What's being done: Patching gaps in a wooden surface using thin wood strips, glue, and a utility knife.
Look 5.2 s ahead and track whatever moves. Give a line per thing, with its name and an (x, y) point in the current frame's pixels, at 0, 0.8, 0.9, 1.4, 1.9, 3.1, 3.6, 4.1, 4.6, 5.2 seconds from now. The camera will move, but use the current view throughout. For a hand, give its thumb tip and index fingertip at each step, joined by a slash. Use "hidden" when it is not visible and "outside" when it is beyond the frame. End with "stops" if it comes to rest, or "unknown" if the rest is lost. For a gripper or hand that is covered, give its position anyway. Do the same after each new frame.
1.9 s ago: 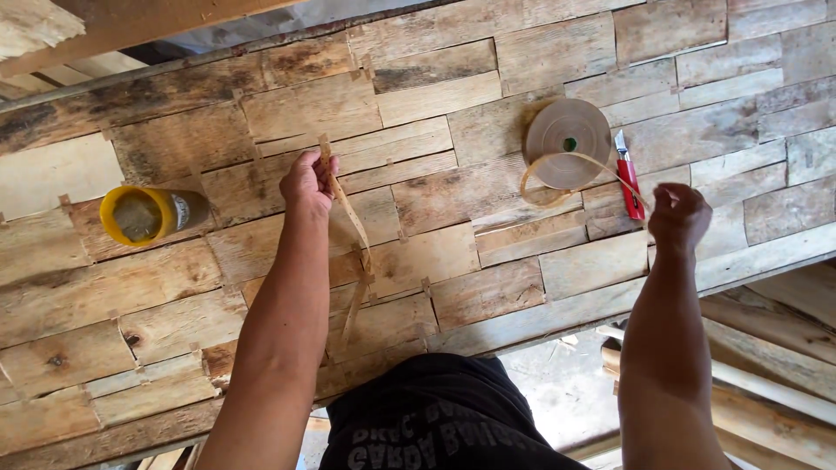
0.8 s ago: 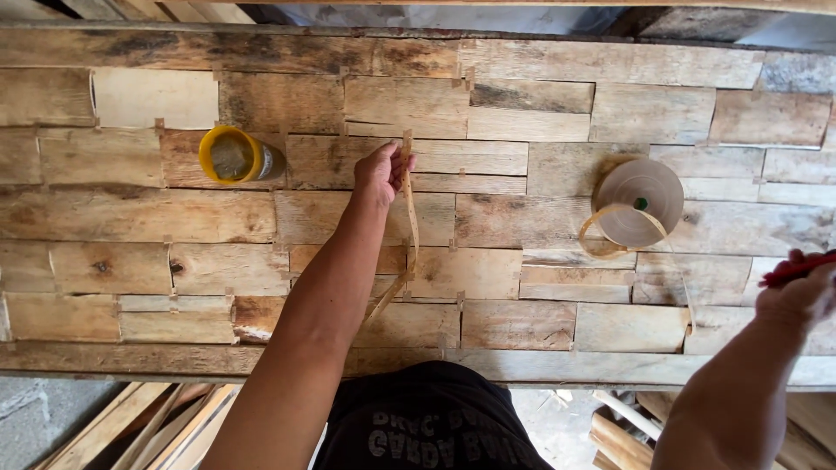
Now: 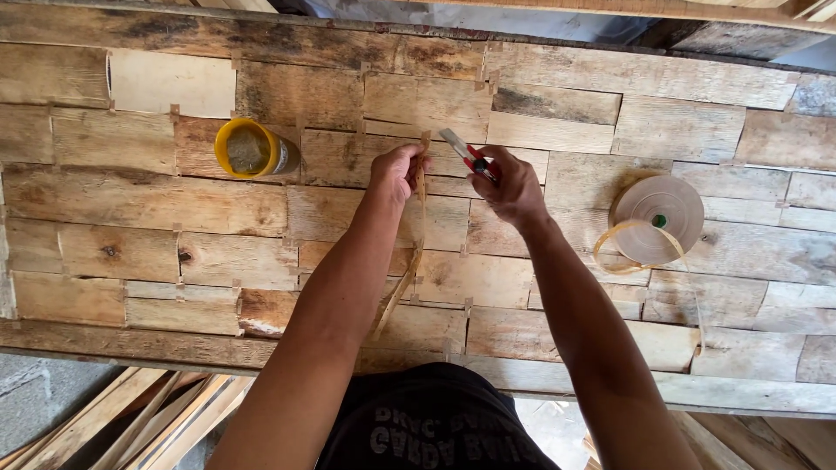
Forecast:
red utility knife: (473, 158) (458, 159) (455, 157) (455, 159) (455, 157) (513, 254) stops
thin tan tape strip: (422, 235) (426, 240) (428, 240) (430, 237) (430, 236) (424, 230) (434, 199) (336, 267) stops
left hand: (421, 145)/(423, 149) (417, 141)/(418, 146) (418, 142)/(420, 146) (418, 142)/(419, 147) (417, 141)/(418, 147) (424, 223)/(428, 223) (440, 193)/(437, 209) (438, 148)/(439, 169) (432, 150)/(432, 166) (429, 146)/(434, 169)
right hand: (470, 174)/(479, 151) (461, 167)/(463, 147) (458, 165)/(460, 147) (458, 167)/(458, 148) (457, 168)/(459, 150) (464, 219)/(463, 216) (441, 187)/(445, 188) (436, 143)/(440, 144) (432, 140)/(438, 142) (424, 141)/(447, 125)

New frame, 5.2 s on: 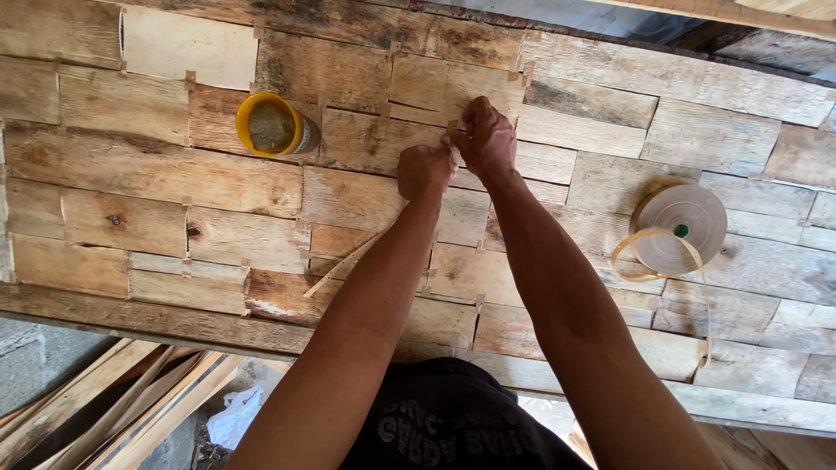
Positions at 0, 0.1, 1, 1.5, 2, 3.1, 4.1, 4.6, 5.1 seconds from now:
red utility knife: (523, 256) (523, 256) (523, 256) (522, 228) (477, 161) (476, 169) (480, 275) stops
thin tan tape strip: (347, 258) (347, 258) (433, 193) (434, 193) (425, 205) (426, 205) (228, 280) (184, 343) (407, 359)
left hand: (449, 140)/(452, 165) (449, 143)/(451, 166) (446, 157)/(447, 161) (447, 160)/(446, 165) (440, 152)/(442, 155) (438, 152)/(441, 153) (155, 295)/(154, 300) (52, 396)/(51, 398) (410, 363)/(405, 358)
right hand: (444, 135)/(469, 119) (450, 134)/(471, 121) (509, 290)/(532, 255) (518, 230)/(528, 228) (474, 167)/(482, 161) (472, 168)/(478, 164) (453, 173)/(475, 175) (457, 163)/(481, 153) (438, 318)/(431, 305)

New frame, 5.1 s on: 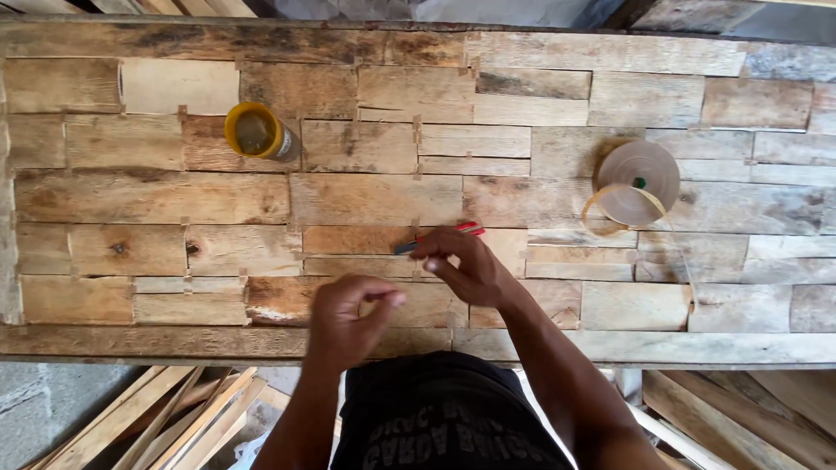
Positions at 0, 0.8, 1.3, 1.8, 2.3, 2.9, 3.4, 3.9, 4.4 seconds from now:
thin tan tape strip: (397, 294) (497, 296) (414, 268) (444, 266) (452, 238) (453, 219) stops
left hand: (400, 296)/(395, 294) (497, 306)/(493, 299) (478, 297)/(473, 291) (430, 234)/(432, 221) (461, 221)/(459, 216) (447, 176)/(446, 183) (447, 170)/(452, 186) stops
right hand: (423, 264)/(417, 256) (504, 304)/(501, 292) (485, 283)/(488, 277) (461, 293)/(464, 286) (475, 208)/(475, 206) (451, 159)/(450, 160) (450, 159)/(449, 160) (454, 163)/(450, 163) (444, 166)/(460, 130)

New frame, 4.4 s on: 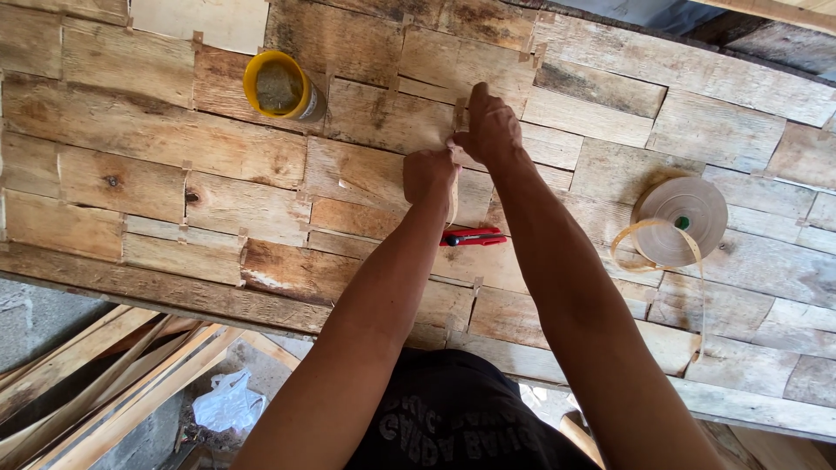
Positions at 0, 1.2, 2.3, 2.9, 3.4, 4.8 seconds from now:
red utility knife: (470, 238) (450, 247) (483, 167) (478, 166) (446, 229) (430, 263)
thin tan tape strip: (453, 202) (441, 193) (435, 183) (434, 182) (388, 217) (328, 286)
left hand: (456, 148)/(453, 170) (436, 146)/(440, 152) (437, 146)/(441, 154) (438, 146)/(441, 153) (351, 163)/(355, 166) (327, 290)/(328, 290)
right hand: (451, 143)/(477, 105) (464, 256)/(465, 242) (494, 178)/(504, 166) (490, 181)/(498, 171) (462, 231)/(456, 224) (422, 216)/(422, 207)

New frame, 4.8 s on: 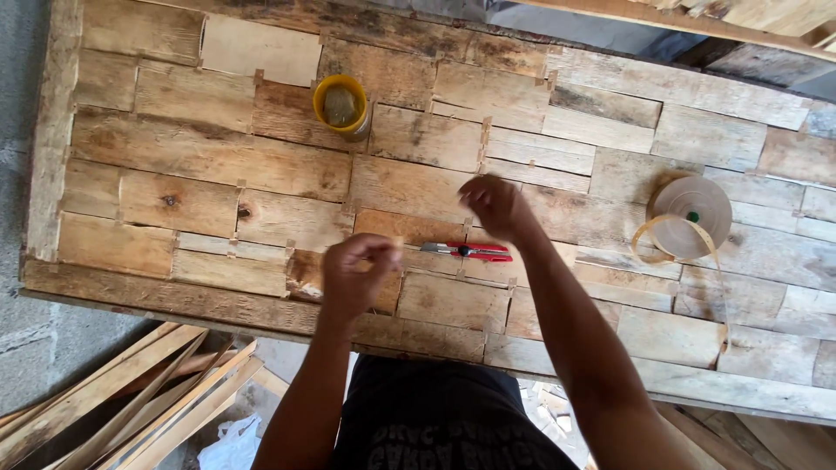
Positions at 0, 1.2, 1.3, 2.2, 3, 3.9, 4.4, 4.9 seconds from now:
thin tan tape strip: (397, 245) (552, 282) (553, 270) (528, 201) (523, 206) (522, 209) (516, 213) (505, 211)
left hand: (396, 249)/(396, 250) (546, 283)/(538, 259) (541, 274)/(535, 258) (527, 203)/(524, 205) (528, 187)/(515, 205) (525, 190)/(519, 207) (514, 185)/(514, 195) (504, 188)/(503, 191)
right hand: (464, 200)/(463, 195) (564, 287)/(570, 285) (569, 276)/(576, 275) (540, 186)/(539, 185) (525, 178)/(529, 177) (524, 170)/(546, 168) (521, 187)/(550, 169) (512, 265)/(518, 246)

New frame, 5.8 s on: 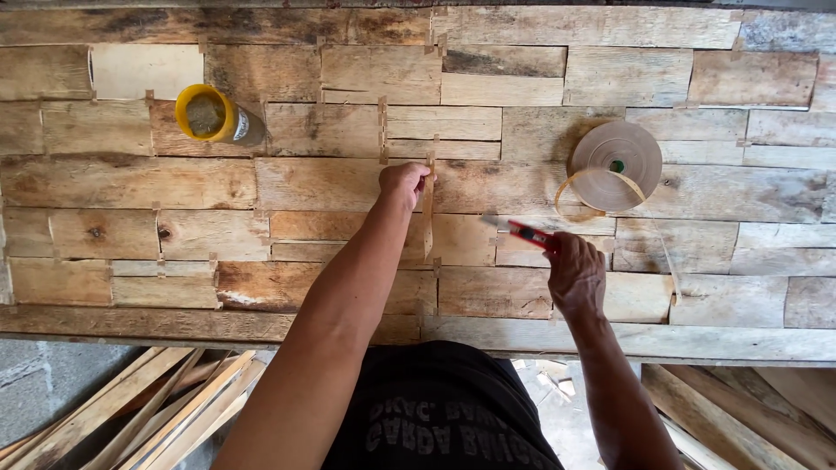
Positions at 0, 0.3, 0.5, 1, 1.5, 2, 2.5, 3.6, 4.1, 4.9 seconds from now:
red utility knife: (525, 232) (498, 185) (483, 171) (473, 171) (466, 173) (439, 226) (434, 249) (438, 252) (465, 228) (498, 95)
thin tan tape strip: (428, 213) (426, 215) (425, 213) (423, 213) (426, 211) (377, 233) (168, 330) (253, 404) (267, 438) (286, 456)
left hand: (426, 170)/(423, 170) (428, 171)/(422, 174) (426, 172)/(422, 175) (424, 167)/(420, 168) (427, 164)/(424, 166) (337, 167)/(337, 167) (47, 384)/(64, 373) (231, 408)/(214, 420) (260, 446)/(226, 449) outside
right hand: (546, 248)/(552, 249) (512, 206)/(523, 199) (496, 188)/(507, 175) (489, 185)/(495, 170) (482, 191)/(492, 180) (466, 219)/(466, 214) (451, 220)/(461, 204) (452, 260)/(456, 238) (482, 237)/(486, 226) (473, 121)/(485, 113)

